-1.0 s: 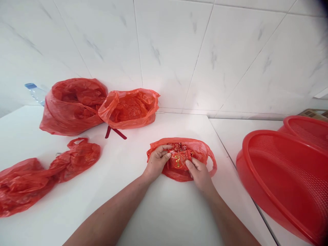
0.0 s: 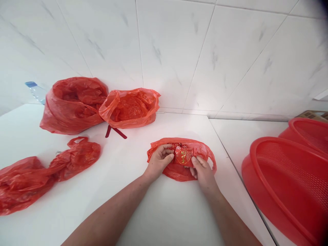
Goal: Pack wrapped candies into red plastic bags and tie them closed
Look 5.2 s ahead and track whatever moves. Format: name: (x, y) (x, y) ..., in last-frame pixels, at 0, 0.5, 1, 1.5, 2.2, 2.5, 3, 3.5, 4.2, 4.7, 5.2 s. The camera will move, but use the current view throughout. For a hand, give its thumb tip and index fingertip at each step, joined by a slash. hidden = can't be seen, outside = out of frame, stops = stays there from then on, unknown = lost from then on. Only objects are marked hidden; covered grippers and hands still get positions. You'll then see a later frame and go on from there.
red candy packet with gold lettering: (184, 156) (183, 155) (183, 155) (183, 155) (183, 154) (183, 154) (177, 156) (181, 158) (180, 160) (180, 161) (196, 152)
left hand: (174, 154)/(173, 147) (173, 155)/(173, 147) (173, 158)/(176, 151) (177, 162)/(181, 157) (176, 162)/(180, 158) (178, 163)/(180, 158) (181, 165)/(178, 157) (177, 158)/(178, 157) (173, 153)/(173, 156) (173, 154)/(172, 158) (172, 158)/(178, 152)
right hand: (192, 157)/(191, 166) (191, 157)/(189, 162) (190, 158)/(190, 163) (189, 160)/(189, 163) (189, 159)/(188, 162) (190, 160)/(188, 161) (181, 169)/(179, 156) (188, 162)/(191, 151) (186, 163)/(187, 154) (185, 163)/(186, 155) (204, 157)/(206, 150)

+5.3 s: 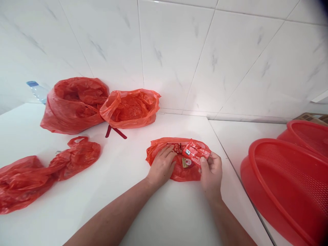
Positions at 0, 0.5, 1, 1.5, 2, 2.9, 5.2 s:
red candy packet with gold lettering: (196, 152) (184, 158) (176, 156) (179, 161) (178, 162) (177, 162) (165, 148)
left hand: (173, 161)/(179, 154) (184, 172)/(182, 153) (175, 155)/(176, 154) (174, 155)/(174, 157) (173, 153)/(171, 158) (170, 151)/(168, 157) (162, 149)/(162, 150)
right hand: (204, 158)/(206, 152) (184, 168)/(186, 157) (187, 164)/(189, 154) (187, 162)/(187, 156) (186, 161)/(185, 158) (185, 163)/(189, 168) (178, 155)/(173, 148)

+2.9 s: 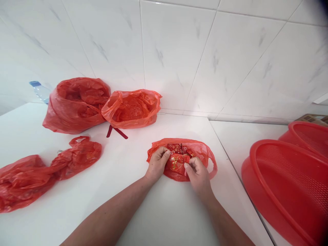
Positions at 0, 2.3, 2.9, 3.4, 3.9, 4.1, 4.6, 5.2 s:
red candy packet with gold lettering: (177, 163) (166, 148) (164, 145) (168, 149) (170, 149) (170, 150) (172, 151) (174, 153)
left hand: (170, 151)/(169, 157) (163, 149)/(163, 150) (162, 148)/(160, 146) (169, 150)/(170, 146) (176, 158)/(172, 147) (175, 157)/(172, 148) (175, 159)/(173, 149) (179, 163)/(176, 150)
right hand: (185, 164)/(189, 169) (178, 155)/(173, 149) (197, 165)/(189, 159) (193, 166)/(190, 158) (189, 167)/(186, 159) (188, 166)/(186, 158) (183, 167)/(188, 173) (183, 167)/(185, 171)

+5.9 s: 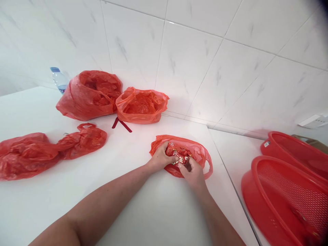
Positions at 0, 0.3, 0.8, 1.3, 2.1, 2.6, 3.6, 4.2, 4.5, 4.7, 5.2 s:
dark red candy packet with white flowers: (180, 159) (181, 159) (180, 158) (181, 158) (179, 157) (177, 156) (176, 157) (177, 157) (175, 158) (175, 158) (173, 160)
left hand: (179, 158)/(177, 147) (178, 158)/(176, 148) (174, 148)/(176, 150) (178, 155)/(178, 148) (177, 155)/(178, 148) (176, 156)/(176, 150) (176, 154)/(175, 149) (178, 156)/(178, 150) (178, 157)/(178, 152) (177, 156)/(177, 153) (170, 147)/(174, 146)

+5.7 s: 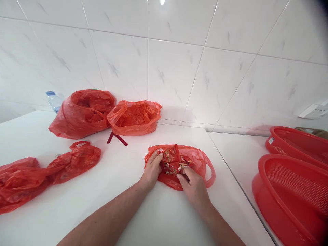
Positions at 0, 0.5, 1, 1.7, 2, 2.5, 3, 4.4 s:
red candy packet with gold lettering: (169, 154) (172, 155) (175, 158) (176, 159) (178, 160) (179, 159) stops
dark red candy packet with white flowers: (173, 168) (181, 172) (180, 174) stops
left hand: (162, 155)/(165, 158) (169, 158)/(171, 157) (175, 164)/(176, 157) (177, 167)/(174, 158) (177, 167)/(175, 159) (176, 166)/(174, 156) (175, 167)/(174, 155) (176, 165)/(175, 158)
right hand: (180, 175)/(186, 182) (191, 171)/(197, 181) (188, 172)/(195, 182) (186, 170)/(187, 164) (187, 170)/(188, 173) stops

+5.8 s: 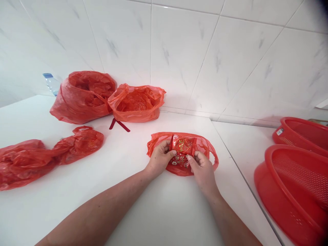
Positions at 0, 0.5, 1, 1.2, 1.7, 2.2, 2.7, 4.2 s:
red candy packet with gold lettering: (183, 145) (183, 145) (181, 146) (181, 146) (181, 147) (179, 145) (179, 144) (176, 140)
left hand: (178, 151)/(178, 144) (180, 152)/(179, 143) (179, 153)/(178, 145) (180, 153)/(178, 145) (179, 152)/(178, 145) (178, 149)/(177, 145) (179, 151)/(178, 143) (174, 145)/(174, 141)
right hand: (189, 156)/(189, 159) (188, 156)/(191, 163) (186, 157)/(191, 165) (186, 158)/(190, 166) (186, 158)/(189, 165) (185, 158)/(188, 166) (188, 155)/(189, 161) (183, 161)/(184, 162)

